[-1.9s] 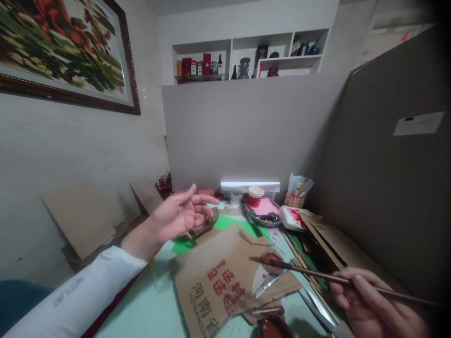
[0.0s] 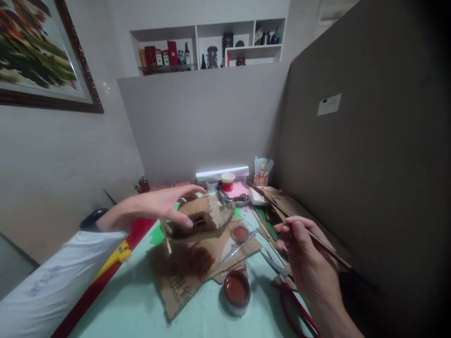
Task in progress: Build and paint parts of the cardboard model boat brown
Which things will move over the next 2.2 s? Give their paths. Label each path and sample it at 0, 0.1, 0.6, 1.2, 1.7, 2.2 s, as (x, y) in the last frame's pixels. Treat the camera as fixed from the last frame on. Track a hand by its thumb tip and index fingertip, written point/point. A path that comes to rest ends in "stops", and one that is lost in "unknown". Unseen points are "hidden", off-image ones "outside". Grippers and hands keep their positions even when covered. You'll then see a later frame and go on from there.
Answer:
unpainted cardboard model boat with oars: (199, 216) (208, 227) (226, 238) (221, 242) (217, 242) (227, 224)
long dark wooden paintbrush: (300, 226) (294, 229) (299, 247) (283, 253) (276, 249) (285, 237)
left hand: (194, 225)/(207, 192) (203, 238)/(216, 199) (221, 254)/(235, 208) (216, 260)/(229, 210) (213, 259)/(229, 212) (150, 250)/(156, 246)
right hand: (293, 222)/(287, 222) (281, 225)/(278, 226) (268, 236)/(272, 222) (253, 247)/(256, 229) (242, 258)/(256, 230) (259, 243)/(272, 224)

